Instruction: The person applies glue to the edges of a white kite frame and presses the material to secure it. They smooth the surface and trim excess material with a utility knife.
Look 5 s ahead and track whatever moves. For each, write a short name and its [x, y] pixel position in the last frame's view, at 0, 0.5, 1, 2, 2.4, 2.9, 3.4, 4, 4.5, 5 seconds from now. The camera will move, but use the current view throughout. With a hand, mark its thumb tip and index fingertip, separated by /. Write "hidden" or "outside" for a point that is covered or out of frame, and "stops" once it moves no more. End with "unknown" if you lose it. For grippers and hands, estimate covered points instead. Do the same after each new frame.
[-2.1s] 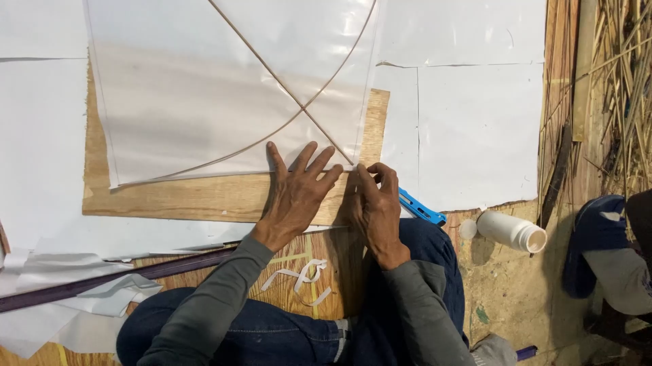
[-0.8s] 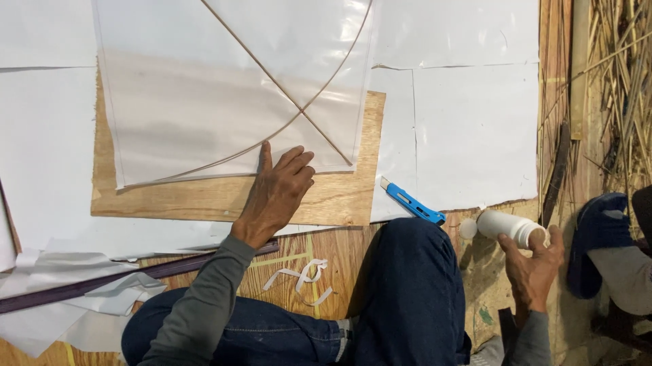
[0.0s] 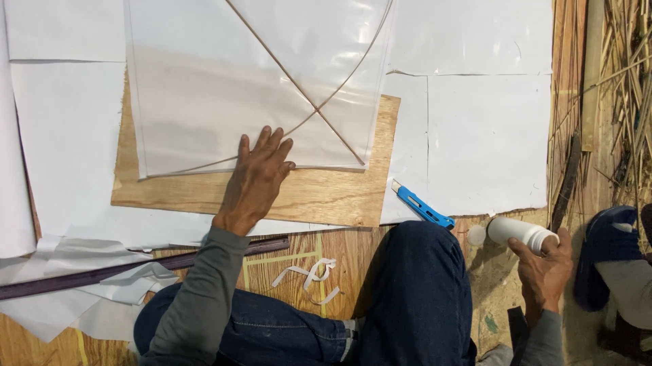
left hand: [289, 167]/[290, 141] [297, 165]/[298, 143] [301, 173]/[300, 147] [306, 164]/[302, 146] [306, 165]/[302, 147] [304, 163]/[302, 147] [304, 163]/[302, 148] [306, 166]/[302, 147] [303, 165]/[302, 148] [300, 162]/[302, 147]
right hand: [513, 238]/[527, 244] [526, 242]/[535, 240] [526, 238]/[534, 242] [354, 184]/[354, 167] [353, 183]/[355, 168] [358, 177]/[360, 167] [351, 179]/[352, 172] [355, 176]/[353, 165] [351, 177]/[349, 168] [327, 185]/[320, 174]

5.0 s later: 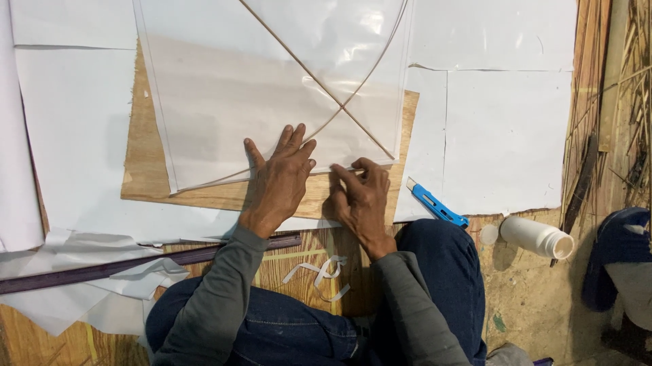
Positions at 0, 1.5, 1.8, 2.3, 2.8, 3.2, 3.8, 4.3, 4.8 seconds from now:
white kite with bamboo frame: [273, 78] [272, 74] [273, 75] [275, 70] [276, 66] stops
left hand: [314, 160]/[315, 144] [302, 167]/[314, 145] [304, 169]/[314, 147] [304, 169]/[313, 147] [294, 154]/[295, 141] [302, 142]/[308, 130] [322, 165]/[319, 136] stops
right hand: [339, 183]/[333, 171] [358, 183]/[372, 161] [324, 193]/[327, 170] [474, 197]/[484, 184] [541, 247]/[568, 247] [529, 249]/[544, 259] [533, 248]/[553, 252] [410, 160]/[411, 140] [372, 171]/[369, 149]

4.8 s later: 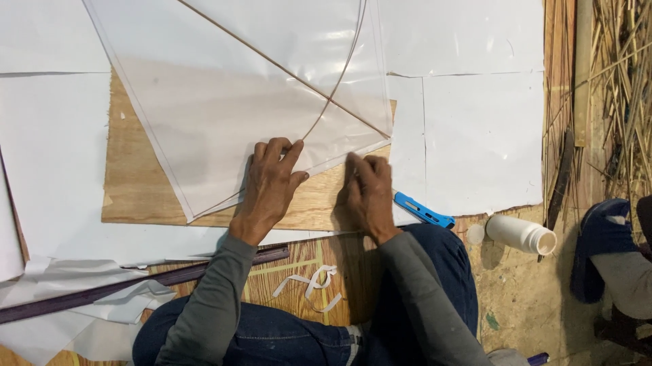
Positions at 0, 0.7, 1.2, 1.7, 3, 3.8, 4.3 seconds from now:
left hand: [304, 174]/[302, 144] [300, 175]/[302, 146] [300, 174]/[303, 145] [300, 174]/[302, 145] [293, 170]/[299, 145] [271, 179]/[284, 158] [271, 181]/[256, 183]
right hand: [355, 178]/[350, 156] [355, 175]/[358, 155] [382, 160]/[387, 142] [390, 156]/[400, 138] [519, 208]/[529, 201] [511, 243]/[566, 214] [542, 236]/[551, 232]

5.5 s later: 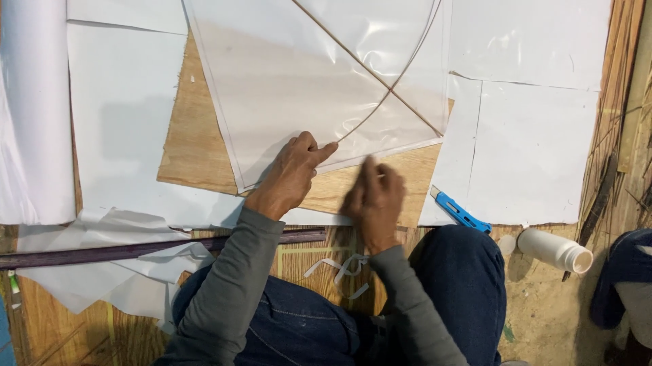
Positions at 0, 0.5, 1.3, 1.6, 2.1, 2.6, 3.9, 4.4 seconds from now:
left hand: [310, 170]/[334, 149] [309, 170]/[335, 148] [307, 162]/[335, 148] [307, 159]/[335, 148] [307, 157]/[336, 147] [307, 157]/[335, 147] [310, 167]/[334, 148] [310, 159]/[333, 147]
right hand: [363, 182]/[365, 159] [368, 176]/[374, 156] [341, 184]/[352, 159] [344, 185]/[351, 161] [329, 196]/[336, 172] [362, 179]/[370, 154] [296, 203]/[308, 176] [319, 209]/[322, 183]

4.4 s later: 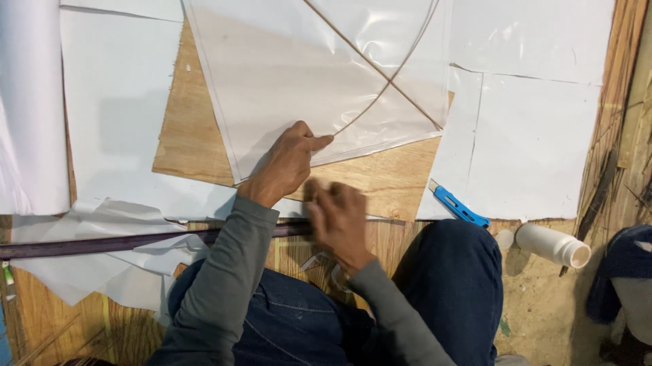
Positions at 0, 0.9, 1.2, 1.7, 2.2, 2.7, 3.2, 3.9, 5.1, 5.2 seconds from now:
white kite with bamboo frame: [315, 68] [314, 67] [314, 70] [313, 67] [319, 59] [331, 55] [331, 59] [334, 65] [336, 69] [336, 70]
left hand: [307, 153]/[330, 141] [269, 166]/[259, 167] [270, 169]/[260, 169] [294, 157]/[286, 165] [301, 150]/[292, 159] [321, 153]/[320, 157] stops
right hand: [316, 204]/[320, 178] [542, 252]/[605, 244] [542, 250]/[601, 242] [543, 245]/[593, 244] [545, 246]/[600, 243] [511, 222]/[533, 213] [347, 181]/[338, 158] [299, 209]/[287, 185] [287, 204]/[295, 180] [290, 204]/[293, 181]

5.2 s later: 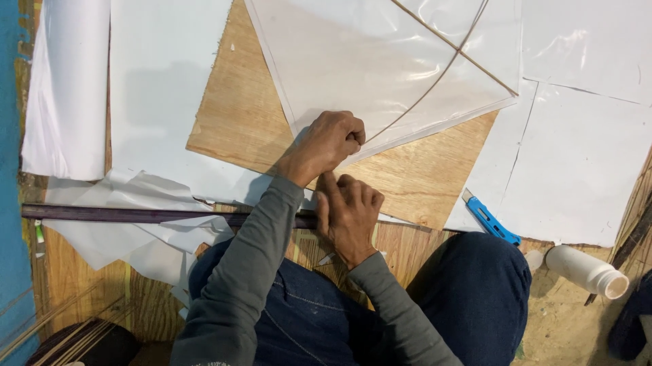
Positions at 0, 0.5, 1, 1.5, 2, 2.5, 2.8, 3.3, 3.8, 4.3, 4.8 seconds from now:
right hand: [319, 196]/[324, 172] [346, 182]/[357, 159] [362, 168]/[379, 144] [335, 193]/[338, 166] [341, 184]/[342, 163] [343, 183]/[354, 154] [328, 194]/[336, 162] [317, 201]/[319, 174] [600, 255]/[618, 257] [593, 280]/[651, 289] [597, 274]/[612, 288]

